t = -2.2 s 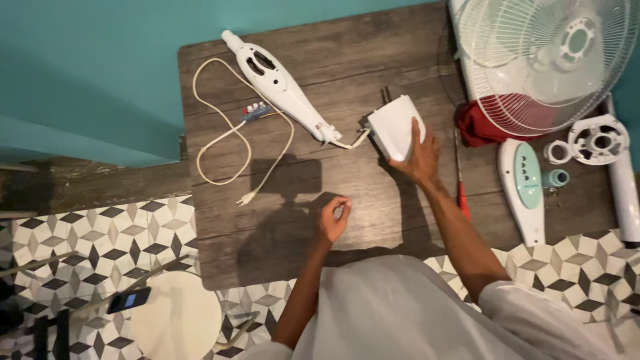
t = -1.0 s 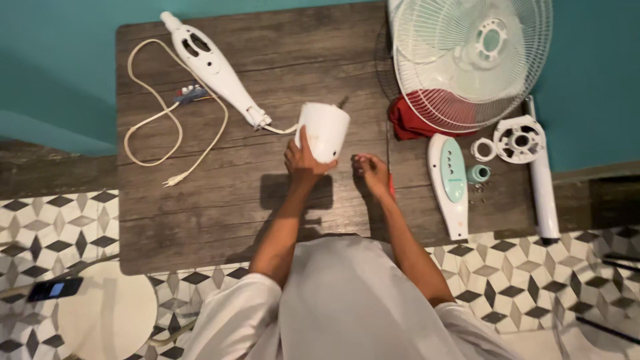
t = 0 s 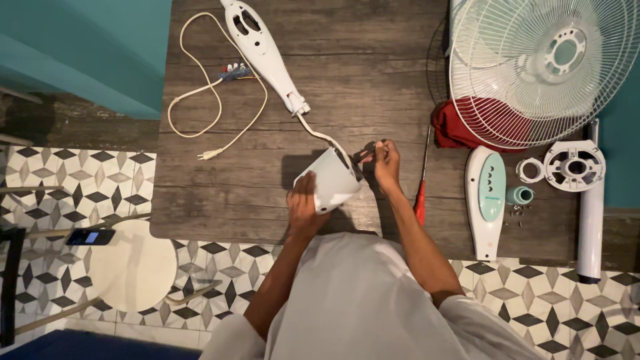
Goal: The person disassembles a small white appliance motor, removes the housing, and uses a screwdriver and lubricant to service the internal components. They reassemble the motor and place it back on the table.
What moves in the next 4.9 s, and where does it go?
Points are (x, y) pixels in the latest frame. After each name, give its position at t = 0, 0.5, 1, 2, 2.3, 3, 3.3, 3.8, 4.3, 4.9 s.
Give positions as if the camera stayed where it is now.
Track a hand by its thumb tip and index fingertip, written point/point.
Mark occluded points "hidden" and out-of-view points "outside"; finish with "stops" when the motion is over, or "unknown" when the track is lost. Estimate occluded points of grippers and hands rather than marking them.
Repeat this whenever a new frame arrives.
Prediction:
white plastic motor housing: (328, 181) (297, 178) (251, 155) (244, 166) stops
grey metal fan motor: (354, 168) (346, 165) (342, 168) (340, 167) (338, 166) (338, 161) (341, 157) stops
left hand: (331, 209)/(313, 175) (292, 209)/(283, 175) (270, 200)/(240, 164) (328, 173)/(331, 164) (325, 174)/(328, 165) (323, 180)/(324, 173) (318, 185)/(323, 178) (327, 177)/(327, 173) (333, 183)/(330, 183) (334, 185)/(332, 185)
right hand: (378, 142)/(375, 148) (385, 133)/(379, 136) (363, 144)/(370, 141) (351, 149)/(351, 156) (347, 147)/(353, 151) (347, 136)/(351, 139) (355, 132)/(357, 139) (354, 133)/(356, 139) (354, 132)/(357, 137) (351, 138)/(357, 130)

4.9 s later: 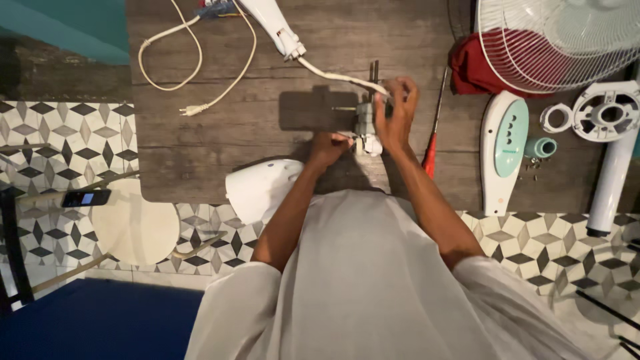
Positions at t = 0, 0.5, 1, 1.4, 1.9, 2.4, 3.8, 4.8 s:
white plastic motor housing: (262, 189) (262, 189) (262, 189) (262, 189) (262, 181) (289, 173) (428, 30) outside
left hand: (352, 142)/(349, 141) (352, 142)/(350, 140) (353, 144)/(353, 141) (354, 144)/(353, 145) (310, 191)/(306, 152) (325, 182)/(307, 124) (431, 74)/outside outside
right hand: (377, 95)/(386, 84) (359, 156)/(359, 135) (359, 157)/(359, 138) (361, 156)/(361, 139) (361, 154)/(363, 138) (339, 174)/(340, 143) (399, 73)/(441, 39) outside

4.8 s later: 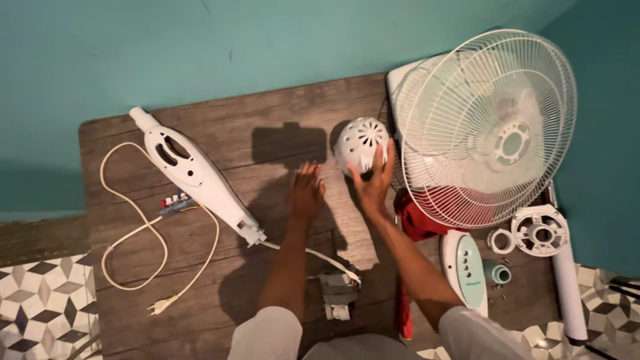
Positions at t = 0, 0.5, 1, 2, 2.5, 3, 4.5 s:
white plastic motor housing: (362, 146) (367, 93) (367, 71) (387, 79) (387, 79) hidden hidden
grey metal fan motor: (338, 292) (338, 292) (338, 292) (338, 292) (338, 292) (356, 288) (372, 272)
red-handled screwdriver: (404, 300) (404, 300) (404, 300) (404, 300) (404, 300) (404, 300) (432, 314)
left hand: (323, 184)/(318, 167) (319, 179)/(316, 163) (314, 173)/(311, 158) (340, 194)/(334, 174) (331, 302)/(327, 293) (350, 317)/(342, 302) (376, 309)/(372, 294)
right hand: (349, 165)/(379, 146) (349, 110)/(387, 85) (349, 89)/(394, 62) (377, 273)/(378, 271) (380, 280)/(379, 278) (385, 307)/(382, 295) (435, 334)/(433, 323)

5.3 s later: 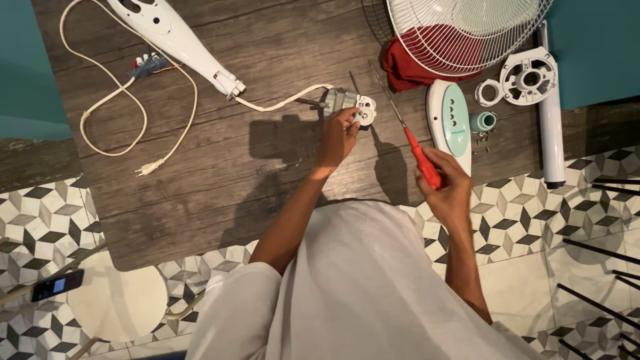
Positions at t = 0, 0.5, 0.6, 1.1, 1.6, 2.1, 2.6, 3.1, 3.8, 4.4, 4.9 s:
grey metal fan motor: (347, 106) (349, 106) (347, 107) (335, 120) (334, 126) (335, 124) (337, 124) (340, 124) (344, 124) (342, 116) (337, 116)
red-handled screwdriver: (409, 134) (430, 131) (425, 131) (415, 125) (385, 90) (375, 90) (357, 104) (316, 125) (338, 132) (336, 145) (310, 163)
left hand: (360, 124)/(359, 109) (355, 123)/(359, 111) (359, 124)/(359, 112) (335, 136)/(335, 128) (341, 143)/(321, 115) (343, 141)/(320, 115) (341, 142)/(334, 130) (315, 126)/(323, 110) (341, 151)/(337, 133) (337, 141)/(328, 118) (336, 143)/(337, 124)
right hand: (417, 172)/(426, 149) (441, 157)/(456, 147) (436, 150)/(461, 135) (439, 114)/(454, 97) (400, 66)/(415, 55) (377, 66)/(397, 53) (343, 110)/(360, 76) (294, 142)/(307, 109) (339, 144)/(307, 117) (336, 156)/(313, 139) (316, 173)/(292, 161)

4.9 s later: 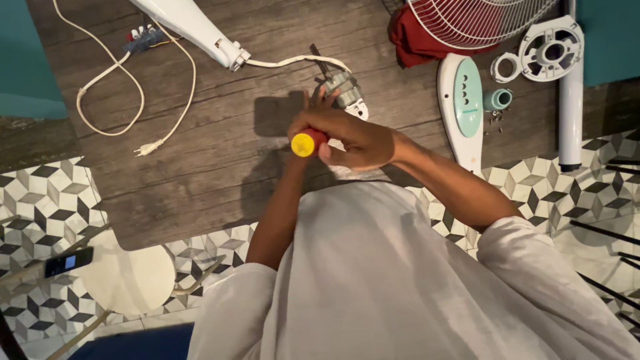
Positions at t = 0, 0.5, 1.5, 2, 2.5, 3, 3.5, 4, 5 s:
grey metal fan motor: (346, 95) (345, 95) (337, 114) (342, 113) (348, 111) (354, 110) hidden hidden (341, 109)
red-handled screwdriver: (311, 140) (312, 135) (303, 108) (300, 110) (332, 111) (359, 113) (343, 103) (332, 88) (330, 75)
left hand: (344, 123)/(346, 103) (348, 132)/(347, 101) (336, 122)/(335, 100) (340, 130)/(343, 120) (341, 125)/(345, 114) (340, 124)/(347, 114) (330, 119)/(337, 110) (332, 119)/(341, 109) (332, 119)/(320, 102)
right hand: (320, 153)/(295, 140) (319, 129)/(312, 149) (298, 89)/(281, 98) (303, 105)/(278, 101) (337, 111)/(317, 90) (352, 130)/(346, 91) (334, 123)/(336, 81) (334, 100)/(321, 79) (326, 98)/(330, 66)

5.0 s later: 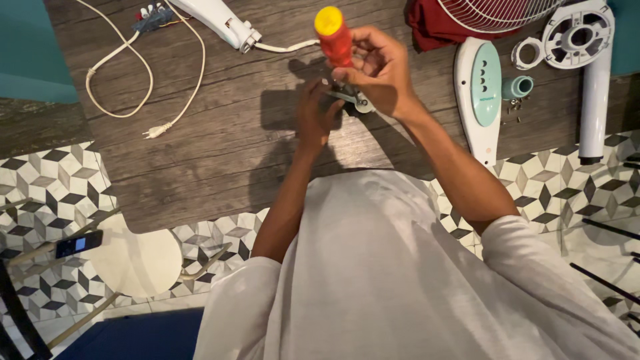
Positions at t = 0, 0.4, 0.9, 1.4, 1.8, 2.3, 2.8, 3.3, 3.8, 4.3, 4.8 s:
grey metal fan motor: (350, 92) (351, 90) (350, 88) (353, 83) (356, 78) (355, 80) (351, 81) (351, 80) (352, 77) (350, 81) (349, 82)
red-handled screwdriver: (339, 52) (345, 59) (339, 59) (337, 78) (334, 70) (341, 75) (361, 73) (365, 63) (361, 66) (354, 44) (351, 55)
left hand: (340, 103)/(328, 85) (337, 100)/(317, 85) (335, 96)/(319, 83) (334, 99)/(323, 87) (332, 90)/(321, 80) (336, 87)/(328, 77) (333, 85)/(326, 74) (329, 82)/(321, 72) (331, 69)/(323, 56) stops
right hand: (335, 76)/(340, 43) (340, 86)/(346, 52) (345, 79)/(340, 65) (341, 100)/(342, 77) (345, 95)/(349, 78) (347, 98)/(349, 80) (364, 83)/(360, 82) (367, 83)/(361, 81) (351, 90)/(360, 81) (348, 87)/(350, 75) (351, 80)/(348, 82)

